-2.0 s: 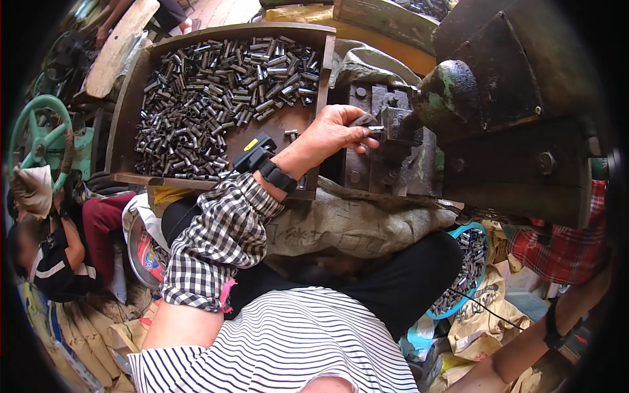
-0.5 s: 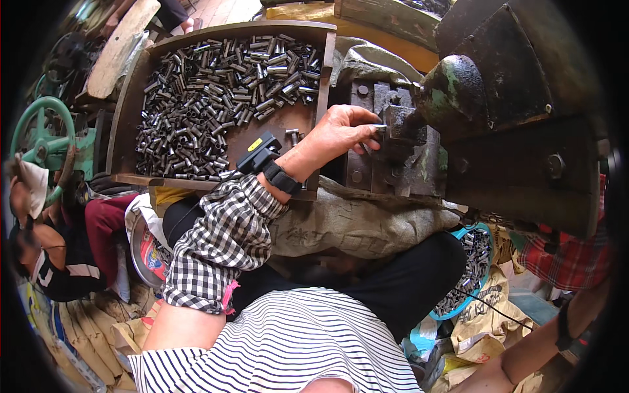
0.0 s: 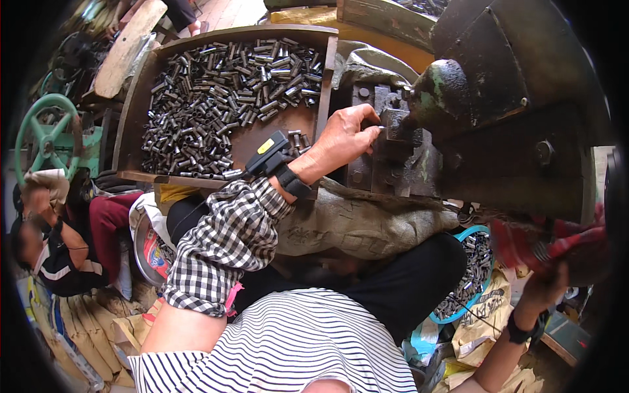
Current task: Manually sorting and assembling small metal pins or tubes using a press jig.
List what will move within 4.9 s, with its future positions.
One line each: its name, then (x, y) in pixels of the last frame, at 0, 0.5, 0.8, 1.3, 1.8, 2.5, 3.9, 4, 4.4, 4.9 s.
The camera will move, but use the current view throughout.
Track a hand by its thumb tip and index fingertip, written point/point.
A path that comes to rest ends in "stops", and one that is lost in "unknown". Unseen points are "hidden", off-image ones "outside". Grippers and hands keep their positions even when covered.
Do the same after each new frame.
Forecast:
press handwheel wrapped in red plaid cloth: (548, 246) (490, 232) stops
bunch of small metal tubes: hidden hidden hidden hidden hidden (268, 159) (268, 181) (269, 182) (192, 132) (212, 130)
small steel pin: hidden hidden hidden hidden hidden (290, 161) (283, 178) (278, 181) hidden hidden
left hand: (381, 130)/(379, 126) (267, 153)/(267, 140) (258, 161)/(258, 150) (280, 175)/(286, 164) (282, 159)/(280, 150) (263, 152)/(274, 148) (277, 198)/(298, 153) (273, 196)/(298, 163) (189, 128)/(195, 116) (246, 145)/(246, 130)
right hand: (558, 258)/(576, 244) (569, 300)/(584, 290) (323, 166)/(320, 161) (313, 155)/(317, 155) (307, 149)/(309, 146) (301, 154)/(301, 154) (292, 176)/(293, 171) (282, 173)/(294, 174) (239, 125)/(233, 101) (285, 167)/(272, 144)

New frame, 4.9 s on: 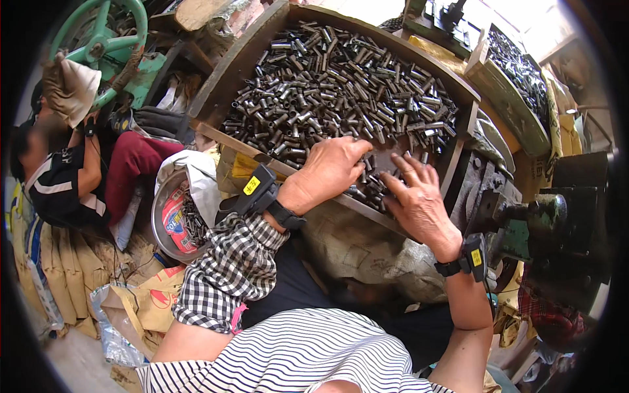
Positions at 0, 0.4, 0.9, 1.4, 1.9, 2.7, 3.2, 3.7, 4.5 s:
bunch of small metal tubes: (340, 131) (351, 136) (363, 142) (386, 158) (410, 177) (415, 183) (414, 181) (415, 182) (414, 194)
left hand: (362, 162)/(367, 147) (363, 161)/(363, 156) (360, 162)/(359, 155) (361, 157)/(355, 151) (407, 179)/(411, 180) (415, 180)/(418, 181) (420, 182)/(419, 182) (426, 187)/(424, 184) (427, 204)/(429, 192)
right hand: (391, 200)/(389, 173) (428, 174)/(428, 171) (417, 176)/(426, 168) (421, 213)/(426, 193) (436, 198)/(431, 186) (446, 197)/(442, 196) (446, 198)/(442, 199) (451, 198)/(447, 200) (445, 200)/(445, 201)

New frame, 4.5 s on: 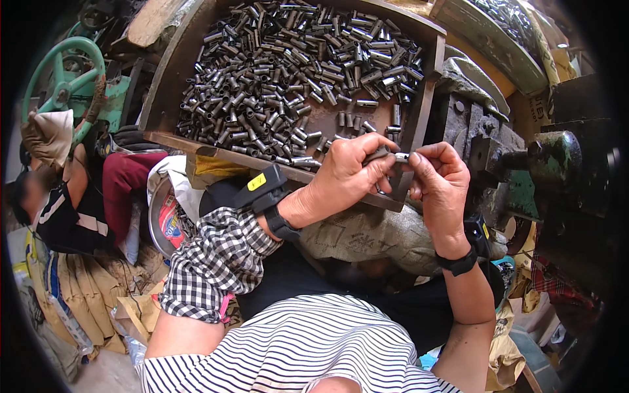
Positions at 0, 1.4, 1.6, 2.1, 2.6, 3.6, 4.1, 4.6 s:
bunch of small metal tubes: (377, 154) (365, 144) (371, 147) (343, 110) (351, 117) (368, 132) (366, 134) (372, 147)
small steel pin: (401, 157) (387, 143) (391, 150) hidden hidden hidden hidden hidden
small steel pin: hidden hidden hidden (412, 165) (406, 162) (404, 154) (401, 155) (400, 165)
left hand: (395, 163)/(397, 149) (385, 160)/(384, 148) (389, 164)/(387, 155) (363, 116)/(359, 97) (358, 153)/(359, 142) (381, 141)/(386, 136) (384, 142)/(387, 140) (394, 160)/(390, 161)
right hand: (417, 155)/(419, 156) (392, 147)/(393, 143) (396, 156)/(396, 152) (418, 156)/(423, 157) (408, 158)/(406, 148) (419, 152)/(416, 155) (419, 152)/(416, 155) (412, 157)/(412, 162)

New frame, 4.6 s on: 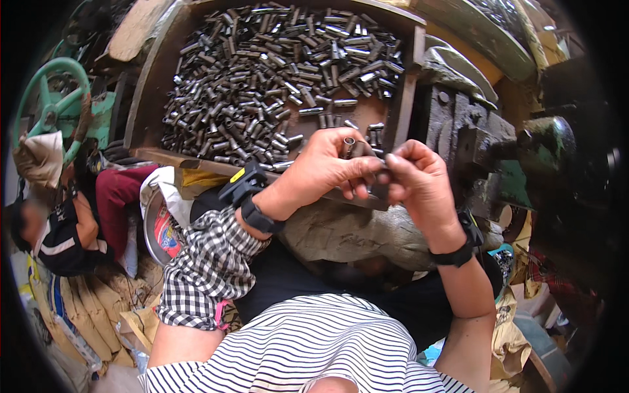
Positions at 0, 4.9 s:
bunch of small metal tubes: (353, 147) (457, 146)
left hand: (376, 159)/(372, 160) (460, 141)/(457, 138)

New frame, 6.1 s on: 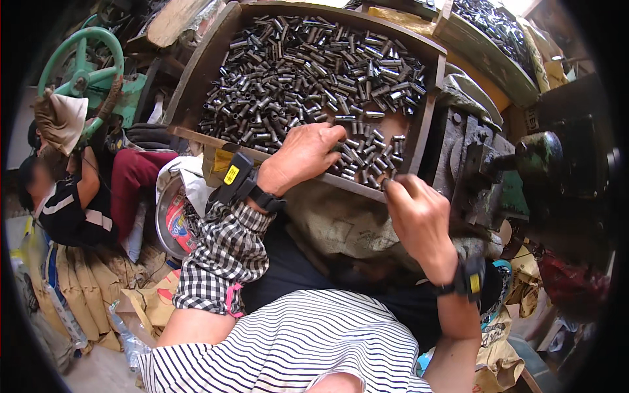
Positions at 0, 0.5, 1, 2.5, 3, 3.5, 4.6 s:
bunch of small metal tubes: hidden hidden hidden (391, 151) (394, 152) (387, 189) hidden
small steel pin: hidden hidden (390, 162) (406, 160) (407, 160) (396, 194) hidden
left hand: (341, 153)/(346, 139) (336, 146)/(340, 137) (336, 147)/(341, 140) (388, 145)/(393, 145) (395, 149)/(398, 149) (395, 205)/(400, 188) (356, 145)/(355, 142)
right hand: (394, 196)/(392, 187) (372, 157)/(372, 154) (387, 162)/(392, 153) (419, 161)/(413, 160) (420, 160)/(413, 160) (409, 186)/(408, 185) (402, 166)/(405, 157)

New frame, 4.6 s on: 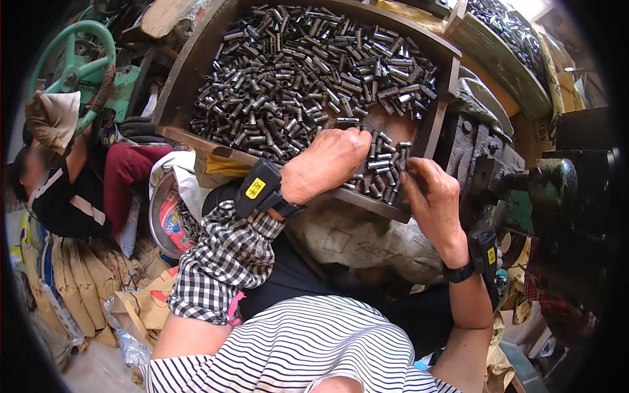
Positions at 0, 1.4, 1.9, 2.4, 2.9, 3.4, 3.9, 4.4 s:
bunch of small metal tubes: hidden (387, 157) (408, 189) (339, 106) (356, 124) (373, 141) (383, 147) (385, 152)
small steel pin: (407, 173) (411, 173) (417, 190) hidden hidden hidden hidden hidden
small steel pin: hidden hidden hidden hidden (376, 137) (407, 170) stops
left hand: (358, 150)/(357, 146) (400, 169)/(405, 163) (399, 202)/(431, 171) (339, 107)/(346, 106) (333, 140)/(332, 134) (379, 152)/(372, 144) (394, 161)/(397, 158) (400, 165)/(401, 164)
right hand: (407, 177)/(411, 167) (425, 171)/(419, 171) (423, 188)/(422, 175) (373, 130)/(376, 125) (374, 142)/(381, 130) (416, 176)/(413, 167) (420, 173)/(415, 168) (421, 174)/(419, 171)

